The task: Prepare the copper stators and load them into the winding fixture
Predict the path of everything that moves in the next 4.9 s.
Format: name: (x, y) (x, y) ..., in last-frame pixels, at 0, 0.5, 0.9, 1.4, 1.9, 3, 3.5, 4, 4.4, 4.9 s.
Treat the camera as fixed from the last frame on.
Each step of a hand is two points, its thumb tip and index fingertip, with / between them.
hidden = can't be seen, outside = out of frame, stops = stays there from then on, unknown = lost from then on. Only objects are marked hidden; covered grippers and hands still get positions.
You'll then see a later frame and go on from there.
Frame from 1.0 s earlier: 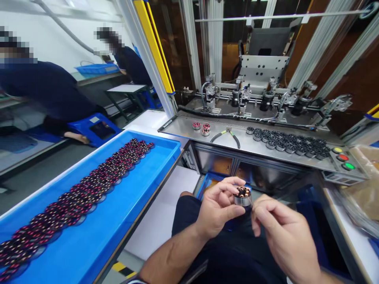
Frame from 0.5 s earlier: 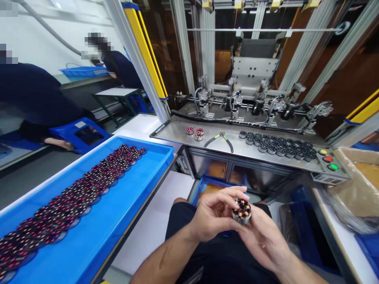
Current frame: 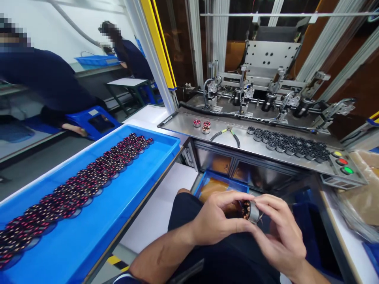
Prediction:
copper-wound stator with wire leads: (250, 211) (245, 209) (248, 214) (249, 217) (232, 213) (188, 186) (190, 186) (222, 193) (219, 196) (218, 195)
green and black wire cutters: (228, 133) (228, 133) (228, 133) (228, 133) (228, 133) hidden (239, 187) (259, 241) (240, 229) (240, 227)
left hand: (259, 234)/(256, 199) (253, 233)/(249, 199) (254, 234)/(251, 206) (245, 225)/(263, 205) (234, 223)/(242, 207) (188, 187)/(190, 179) (193, 193)/(194, 178) (227, 202)/(226, 184) (224, 207)/(223, 189) (222, 206)/(222, 188)
right hand: (253, 219)/(258, 206) (266, 228)/(258, 226) (270, 227)/(264, 228) (260, 222)/(265, 231) (257, 235)/(257, 213) (216, 133)/(227, 127) (248, 186)/(239, 177) (254, 262)/(251, 227) (241, 244)/(234, 215) (244, 240)/(234, 215)

